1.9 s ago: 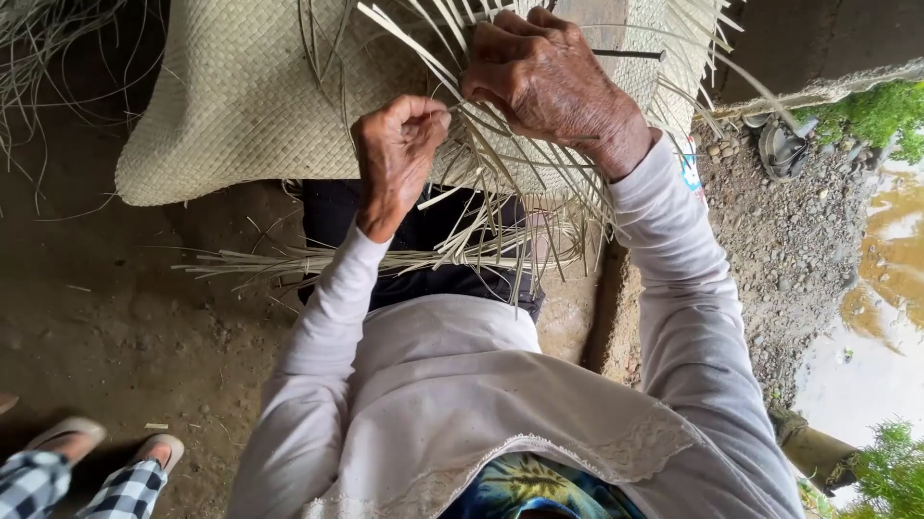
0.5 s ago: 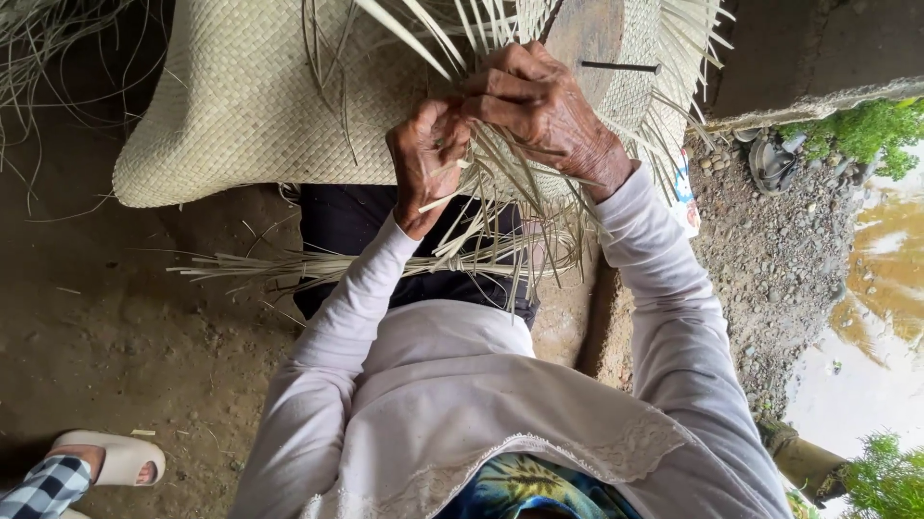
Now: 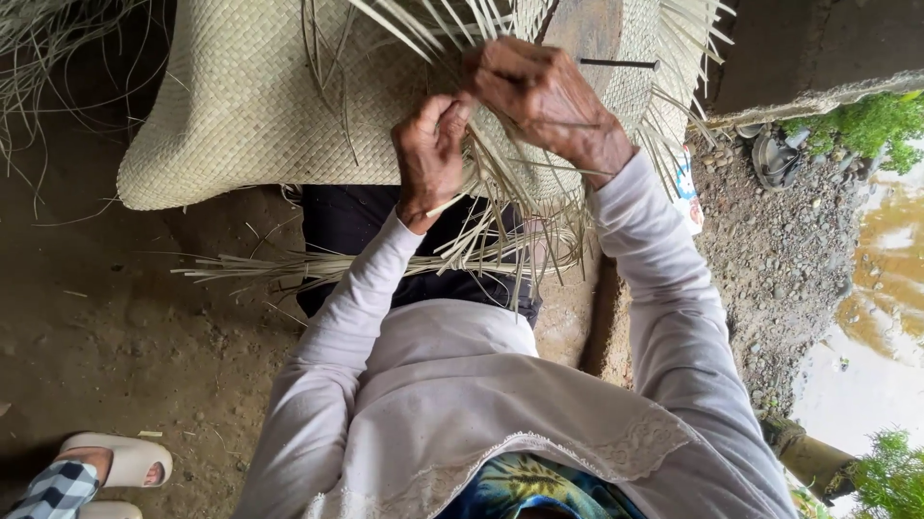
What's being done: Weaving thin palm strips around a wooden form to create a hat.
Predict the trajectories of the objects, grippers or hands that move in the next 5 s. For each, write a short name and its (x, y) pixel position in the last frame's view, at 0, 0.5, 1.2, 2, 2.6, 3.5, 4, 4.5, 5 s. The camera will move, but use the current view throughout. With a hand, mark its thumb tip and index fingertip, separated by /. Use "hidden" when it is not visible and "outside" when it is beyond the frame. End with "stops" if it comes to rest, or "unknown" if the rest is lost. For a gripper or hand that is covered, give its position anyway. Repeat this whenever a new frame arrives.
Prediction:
partly woven palm-strip hat on a wooden form: (575, 53) (570, 57) (573, 55) (573, 55) (569, 58) (560, 70) (562, 59) (575, 58) (581, 53)
left hand: (465, 107)/(466, 107) (462, 100)/(461, 108) (474, 91)/(473, 95) (478, 90)/(459, 106) (470, 76)/(465, 90) (465, 85)/(465, 103) (480, 90)/(467, 78) (445, 89)/(475, 78) (516, 76)/(506, 64)
right hand: (468, 82)/(465, 88) (471, 101)/(467, 87) (473, 86)/(472, 84) (475, 47)/(482, 58) (481, 103)/(509, 106) (628, 189)/(636, 205) (667, 197)/(668, 207) (399, 210)/(400, 210) (521, 117)/(569, 45)

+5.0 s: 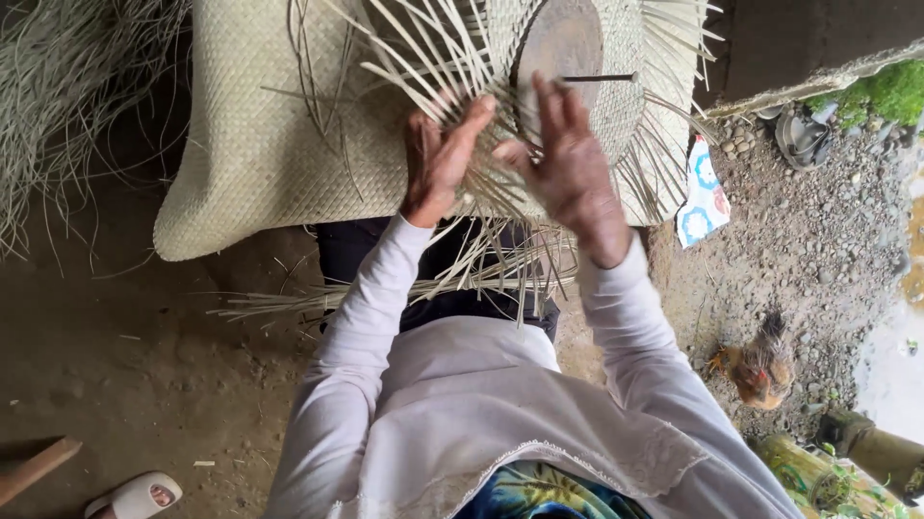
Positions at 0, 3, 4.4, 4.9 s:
left hand: (491, 104)/(482, 93) (454, 113)/(440, 107) (439, 122)/(437, 123) (444, 135)/(447, 126)
right hand: (501, 142)/(539, 69) (531, 56)/(531, 50) (435, 116)/(432, 101) (514, 115)/(498, 94)

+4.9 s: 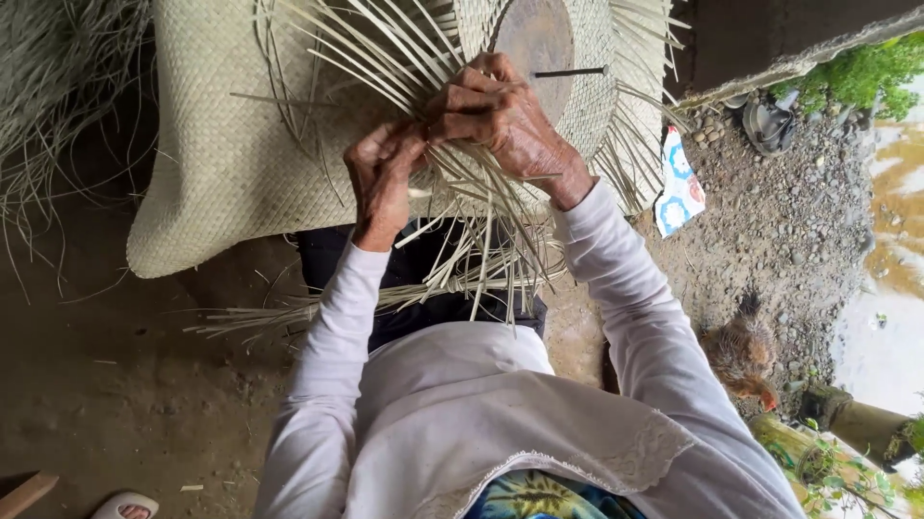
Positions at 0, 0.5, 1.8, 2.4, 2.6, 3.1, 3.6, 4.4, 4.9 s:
partly woven palm-strip hat on a wooden form: (528, 72) (526, 77) (513, 88) (523, 75) (522, 67) (526, 66) (532, 74) (525, 69) (525, 69)
left hand: (420, 137)/(423, 129) (421, 139)/(426, 128) (419, 123)/(423, 136) (423, 134)/(414, 121) (428, 131)/(427, 119) (427, 113)/(431, 127) (432, 120)/(432, 114) (433, 117)/(426, 100) (434, 131)/(431, 134)
right hand: (488, 113)/(471, 94) (422, 83)/(422, 86) (434, 138)/(438, 133) (405, 105)/(423, 66) (456, 123)/(440, 85) (436, 91)/(441, 95) (433, 85)/(444, 82) (450, 84)/(446, 99) (467, 78)/(451, 88)

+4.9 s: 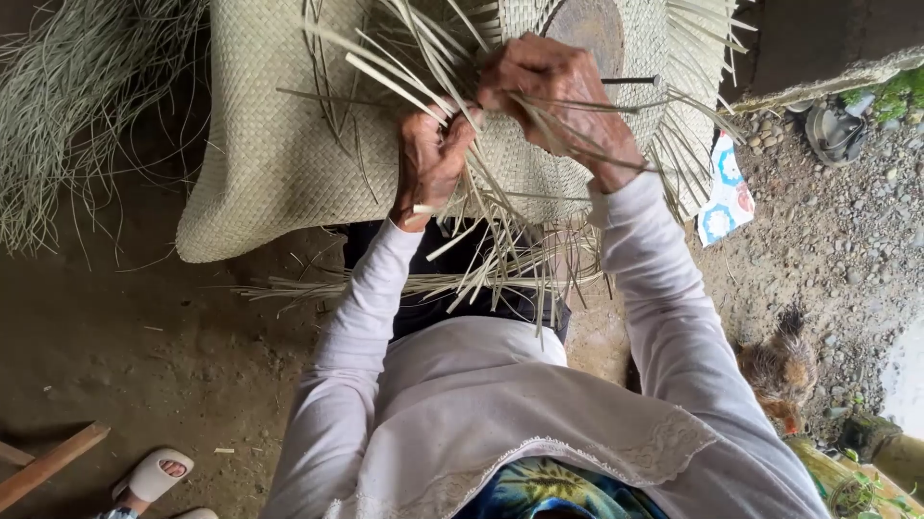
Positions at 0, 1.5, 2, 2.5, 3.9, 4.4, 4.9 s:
left hand: (474, 134)/(471, 135) (480, 108)/(473, 108) (461, 159)/(464, 84) (460, 114)/(480, 93) (494, 96)/(488, 87) (491, 92)/(453, 110) (483, 97)/(470, 79)
right hand: (513, 87)/(495, 96) (475, 75)/(500, 57) (488, 104)/(491, 96) (492, 90)/(499, 90) (491, 71)/(514, 58) (522, 84)/(513, 91) (497, 58)/(507, 46)

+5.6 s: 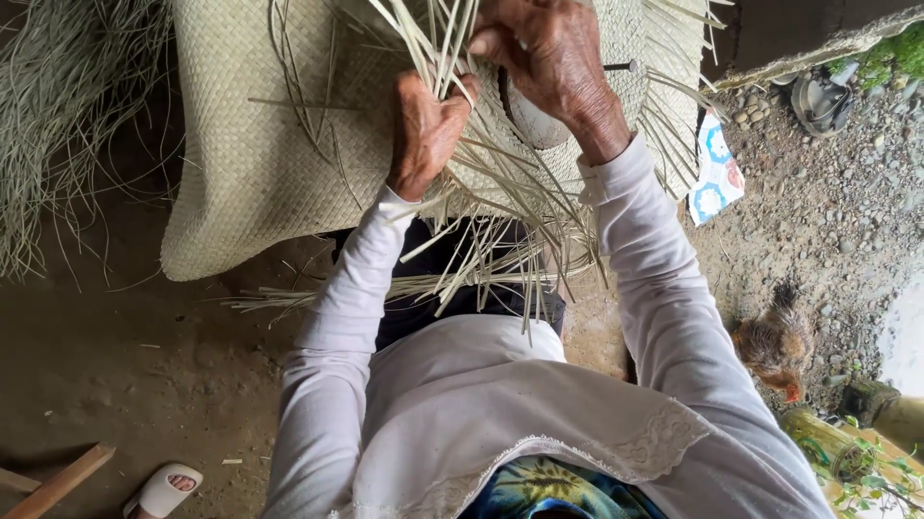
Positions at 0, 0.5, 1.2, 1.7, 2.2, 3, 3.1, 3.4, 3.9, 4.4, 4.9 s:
left hand: (452, 99)/(434, 94) (444, 73)/(444, 85) (417, 96)/(466, 68) (437, 100)/(459, 84) (407, 152)/(452, 104) (403, 138)/(400, 129) (406, 138)/(404, 125) (423, 143)/(419, 146) (422, 137)/(423, 145) (417, 143)/(421, 142) (410, 141)/(421, 135)
right hand: (468, 43)/(473, 31) (479, 74)/(482, 79) (505, 74)/(486, 63) (473, 68)/(475, 62) (416, 191)/(400, 200) (466, 69)/(463, 63) (454, 69)/(463, 63) (495, 76)/(474, 61) (467, 97)/(466, 71) (419, 115)/(416, 121) (443, 106)/(426, 127)

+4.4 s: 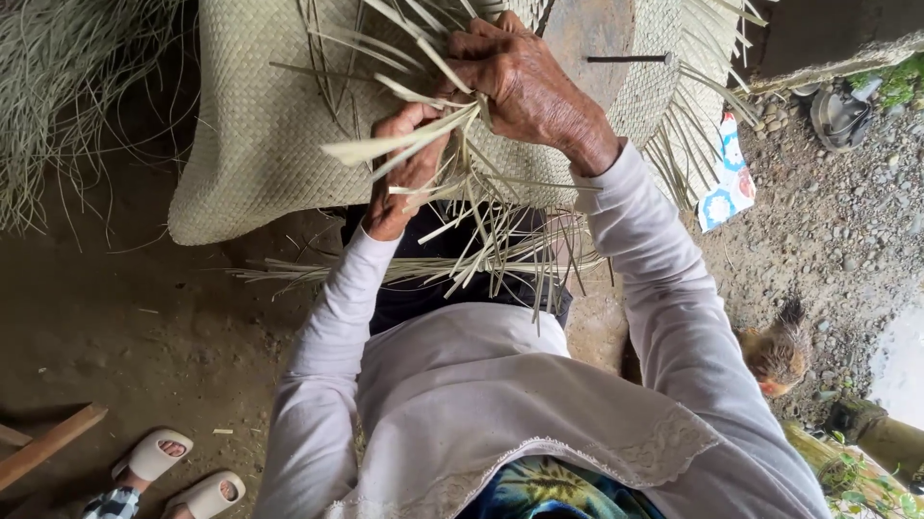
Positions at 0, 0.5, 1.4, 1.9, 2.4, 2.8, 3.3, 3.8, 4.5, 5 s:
partly woven palm-strip hat on a wooden form: (580, 61) (574, 59) (585, 60) (584, 60) (589, 64) (588, 59) (592, 62) (592, 60) (595, 56) (600, 47)
left hand: (447, 121)/(450, 121) (443, 116)/(452, 112) (463, 104)/(464, 118) (463, 102)/(467, 89) (469, 101)/(458, 101) (479, 96)/(467, 105) (485, 98)/(475, 79) (486, 106)/(481, 98) (485, 83)/(484, 74) (498, 69)/(480, 98)
right hand: (454, 90)/(450, 97) (478, 83)/(459, 103) (471, 103)/(477, 108) (482, 77)/(479, 84) (469, 78)/(490, 53) (478, 91)/(491, 89) (494, 78)/(500, 77) (492, 62)/(516, 48) (506, 49)/(535, 28) (526, 34)/(519, 32)

